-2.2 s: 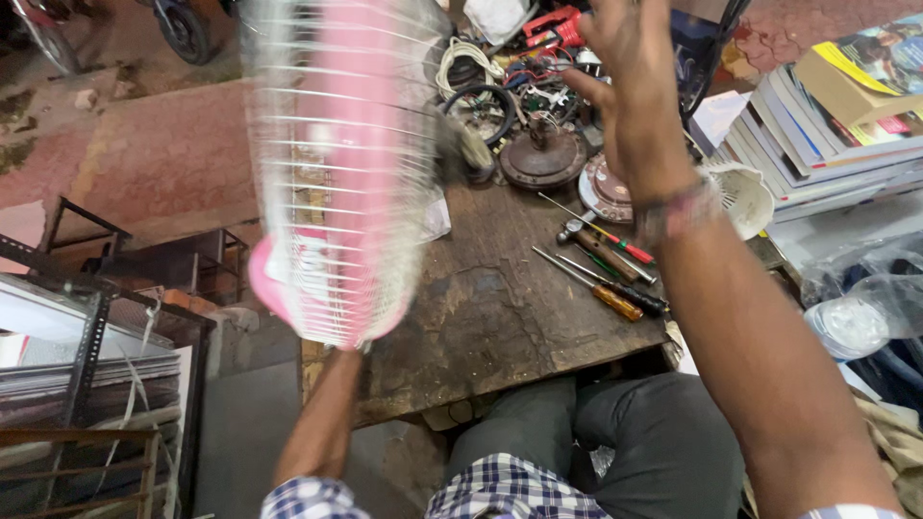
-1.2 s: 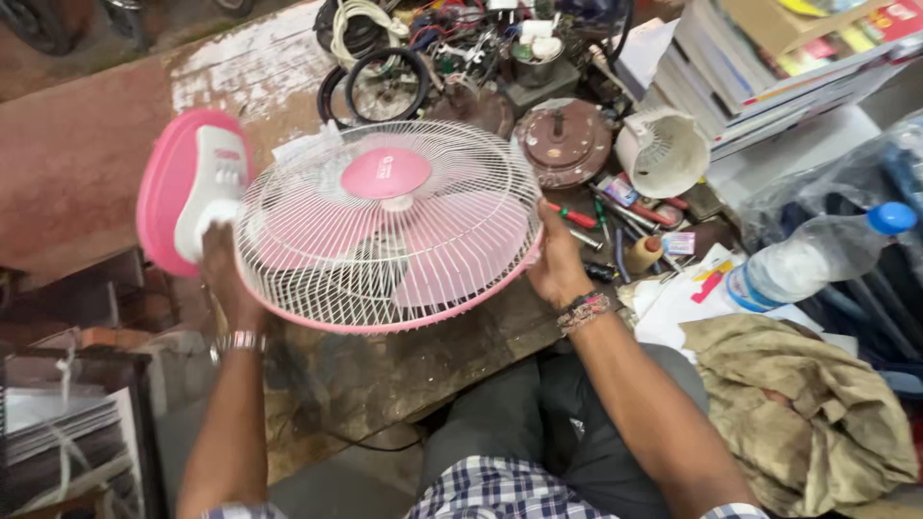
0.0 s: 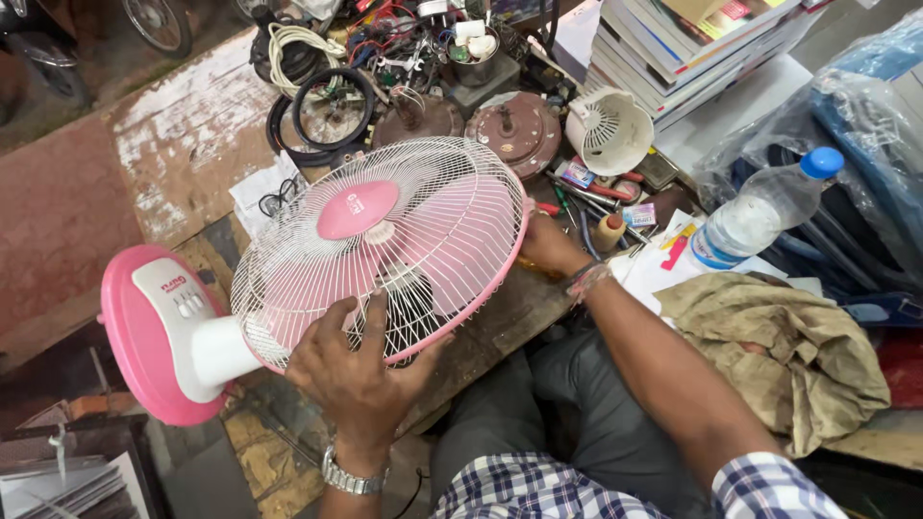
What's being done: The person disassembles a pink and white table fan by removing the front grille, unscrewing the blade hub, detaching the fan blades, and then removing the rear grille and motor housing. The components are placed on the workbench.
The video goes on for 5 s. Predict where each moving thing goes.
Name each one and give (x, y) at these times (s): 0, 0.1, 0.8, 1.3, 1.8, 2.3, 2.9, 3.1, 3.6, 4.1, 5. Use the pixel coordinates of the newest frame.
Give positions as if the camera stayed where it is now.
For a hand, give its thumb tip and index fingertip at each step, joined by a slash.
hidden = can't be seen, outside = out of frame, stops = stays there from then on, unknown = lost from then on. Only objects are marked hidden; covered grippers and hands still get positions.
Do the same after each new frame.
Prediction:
pink and white table fan: (332, 271) (328, 269) (315, 288) (325, 292) (338, 276) (336, 281) (332, 286) stops
orange-handled screwdriver: (521, 261) (521, 261) (522, 256) (544, 284) (581, 274) (621, 302) (573, 323) (554, 316) (546, 309) (540, 302) (534, 278)
white wire front grille with pink badge: (365, 226) (359, 223) (346, 238) (357, 245) (369, 228) (367, 237) stops
pink grille rim ring: (384, 264) (376, 260) (366, 277) (375, 285) (386, 265) (384, 279) stops
white blade hub cap: (379, 232) (373, 229) (360, 243) (371, 252) (383, 237) (382, 245) stops
left hand: (440, 338)/(380, 297) (439, 335)/(376, 293) (436, 352)/(401, 286) (448, 362)/(428, 296) (436, 356)/(418, 260) (438, 366)/(422, 267) (437, 365)/(417, 272) (437, 364)/(417, 271) (436, 363)/(416, 272) (435, 365)/(416, 271) (434, 357)/(414, 270)
right hand: (507, 233)/(502, 212) (516, 244)/(515, 226) (532, 277)/(535, 259) (554, 306)/(554, 278) (592, 293)/(607, 269) (650, 349)/(672, 324) (568, 380)/(582, 350) (521, 390)/(536, 348) (536, 362)/(540, 327) (504, 396)/(521, 377) (493, 376)/(525, 359)

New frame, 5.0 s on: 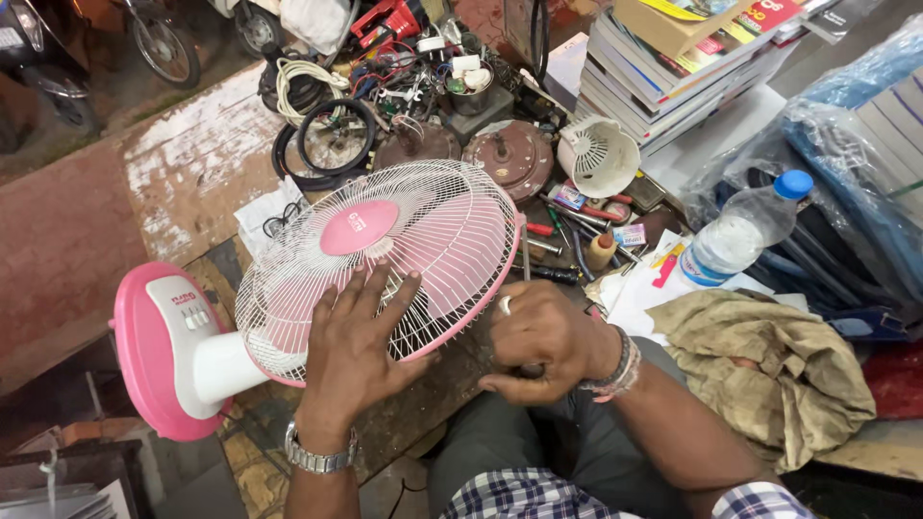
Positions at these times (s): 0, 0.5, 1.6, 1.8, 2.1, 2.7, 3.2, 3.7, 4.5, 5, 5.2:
orange-handled screwdriver: (526, 285) (528, 276) (561, 274) (560, 268) (567, 272) (561, 268) (567, 265) (569, 264) (582, 272) (529, 290) (525, 293)
white wire front grille with pink badge: (365, 242) (365, 241) (359, 248) (360, 252) (358, 249) (353, 253) (355, 251) (356, 251) (355, 251) (357, 254) (357, 259)
left hand: (431, 357)/(414, 273) (431, 358)/(413, 274) (445, 347)/(425, 261) (447, 348)/(424, 262) (443, 345)/(420, 262) (446, 347)/(420, 260) (446, 344)/(418, 263) (448, 342)/(418, 262) (447, 343)/(417, 262) (458, 368)/(434, 295) (456, 376)/(434, 306)
right hand: (487, 371)/(517, 356) (498, 380)/(516, 347) (571, 325)/(581, 282) (565, 312)/(580, 269) (563, 313)/(584, 264) (572, 311)/(576, 263) (559, 311)/(589, 255) (572, 297)/(590, 258) (602, 312)/(607, 282) (538, 312)/(529, 290) (526, 293)/(526, 283)

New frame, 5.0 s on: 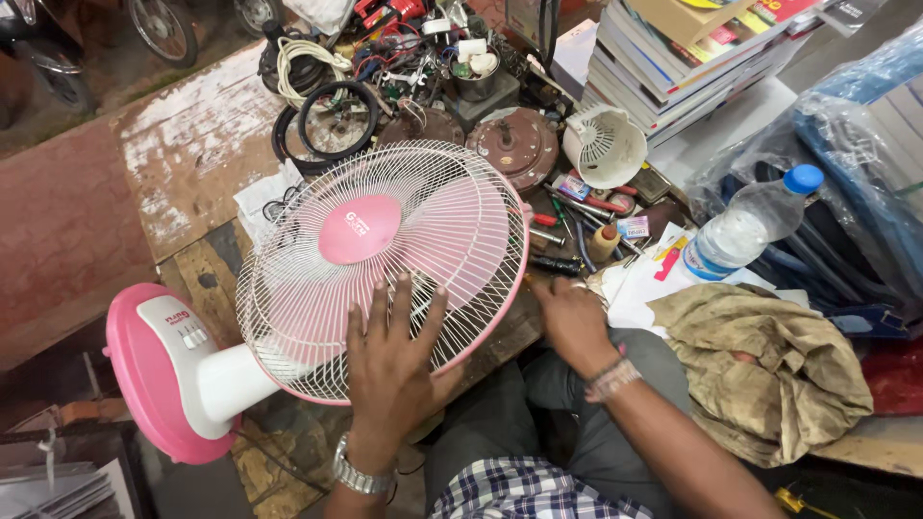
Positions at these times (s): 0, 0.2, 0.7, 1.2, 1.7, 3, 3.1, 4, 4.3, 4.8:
pink and white table fan: (335, 285) (335, 287) (338, 291) (340, 289) (340, 284) (324, 296) (324, 296) (324, 296) (324, 296) (339, 329)
white wire front grille with pink badge: (365, 242) (368, 245) (377, 243) (375, 243) (367, 231) (159, 131) (97, 103) (387, 164) (406, 148) (417, 114)
pink grille rim ring: (384, 274) (387, 274) (402, 267) (395, 269) (389, 265) (311, 279) stops
white blade hub cap: hidden hidden hidden hidden hidden (357, 234) (357, 234) (357, 234) (357, 234) (383, 292)
left hand: (464, 358)/(442, 285) (463, 366)/(443, 295) (463, 371)/(445, 300) (466, 372)/(445, 299) (454, 353)/(422, 275) (65, 244)/(30, 232) (24, 266)/outside (315, 269)/(296, 235) (423, 371)/(407, 319) (439, 441)/(457, 411)
right hand: (543, 304)/(534, 283) (530, 285)/(531, 275) (530, 220)/(499, 229) (534, 227)/(509, 232) (530, 233)/(511, 240) (521, 236)/(540, 217) (521, 234)/(545, 211) (603, 242)/(553, 209) (606, 241)/(552, 199) (520, 147)/(516, 152)

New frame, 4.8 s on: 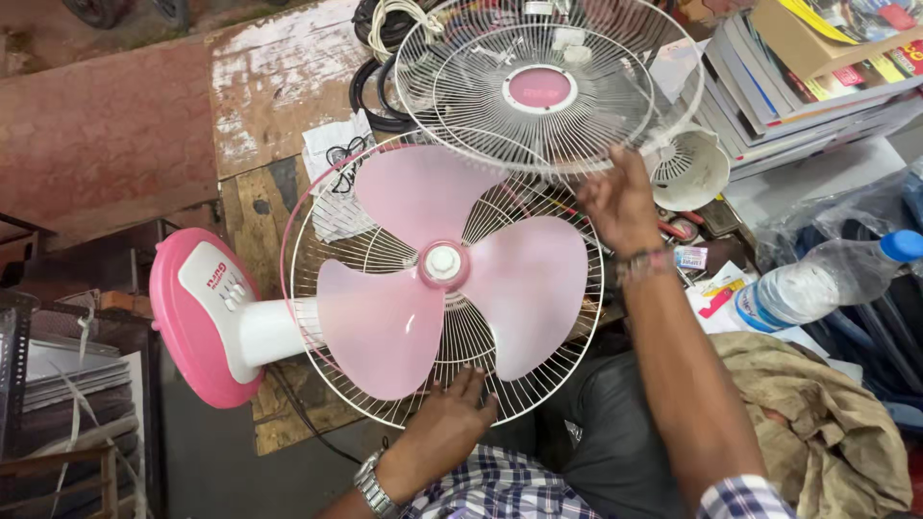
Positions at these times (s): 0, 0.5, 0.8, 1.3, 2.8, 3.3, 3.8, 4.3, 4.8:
pink and white table fan: (397, 288) (394, 281) (396, 284) (392, 280) (414, 336) (399, 325) (408, 297) stops
white wire front grille with pink badge: (544, 87) (490, 68) stops
pink grille rim ring: (411, 238) (411, 238) (411, 238) (414, 258) (549, 75) (491, 72) stops
white blade hub cap: (443, 262) (441, 258) (445, 260) (439, 254) (477, 345) (457, 325) (459, 274) (459, 279) (459, 282)
left hand: (467, 419)/(489, 395) (463, 420)/(485, 397) (461, 422)/(485, 399) (459, 423)/(479, 407) (476, 384)/(464, 315) (472, 346)/(452, 287) (464, 292)/(464, 263) (466, 281)/(454, 273) (457, 294)/(453, 286)
right hand: (616, 145)/(607, 150) (607, 214)/(602, 207) (584, 259)/(589, 251) (555, 285)/(566, 277) (667, 112)/(660, 124) (605, 219)/(612, 198) (582, 271)/(603, 242) (574, 269)/(575, 283) (575, 268)/(579, 286)

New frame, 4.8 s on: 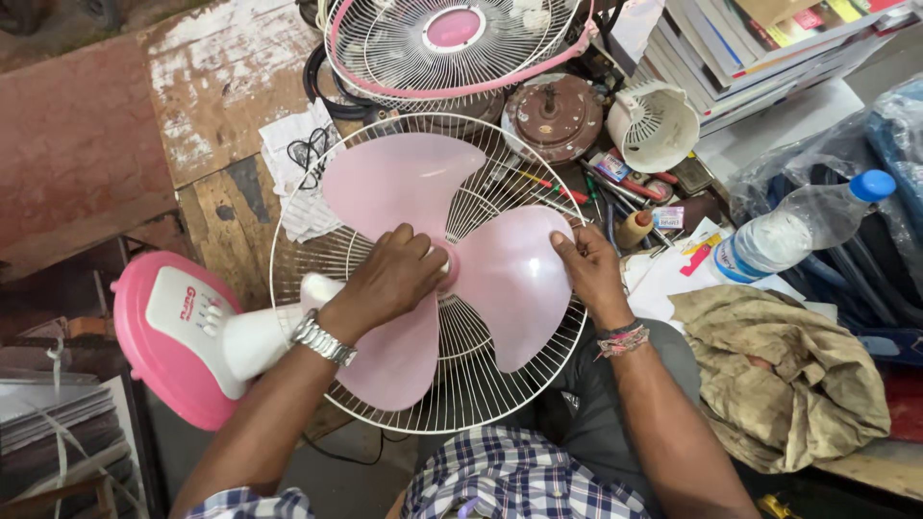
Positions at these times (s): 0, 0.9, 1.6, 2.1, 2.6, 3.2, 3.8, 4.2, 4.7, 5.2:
left hand: (439, 275)/(433, 267) (445, 277)/(428, 266) (449, 269)/(438, 251) (444, 281)/(442, 262) (448, 278)/(431, 256) (450, 281)/(442, 253) (481, 290)/(453, 264) (475, 286)/(443, 268) (482, 279)/(449, 258) (482, 298)/(457, 268)

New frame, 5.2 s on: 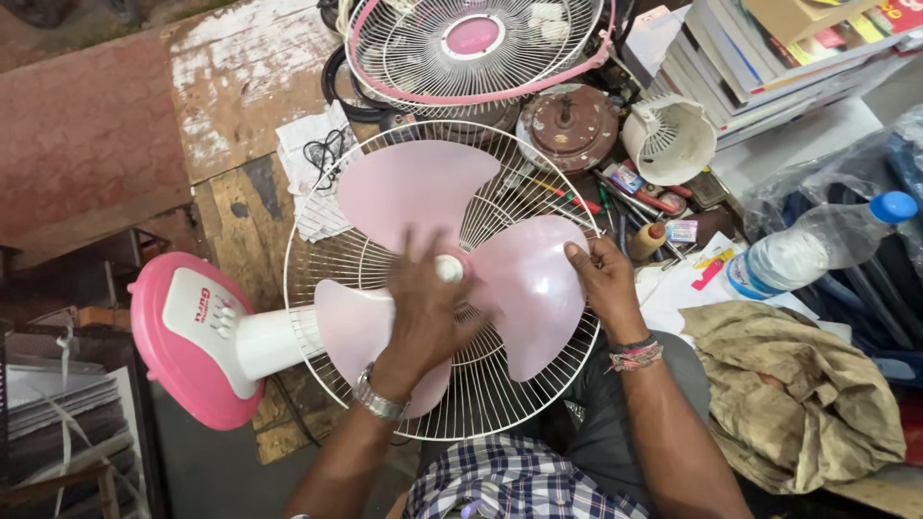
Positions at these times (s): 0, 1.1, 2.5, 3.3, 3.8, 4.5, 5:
left hand: (494, 307)/(471, 277) (458, 285)/(445, 257) (463, 287)/(458, 257) (473, 224)/(435, 164) (467, 279)/(440, 264) (468, 280)/(453, 252) (465, 281)/(453, 264)

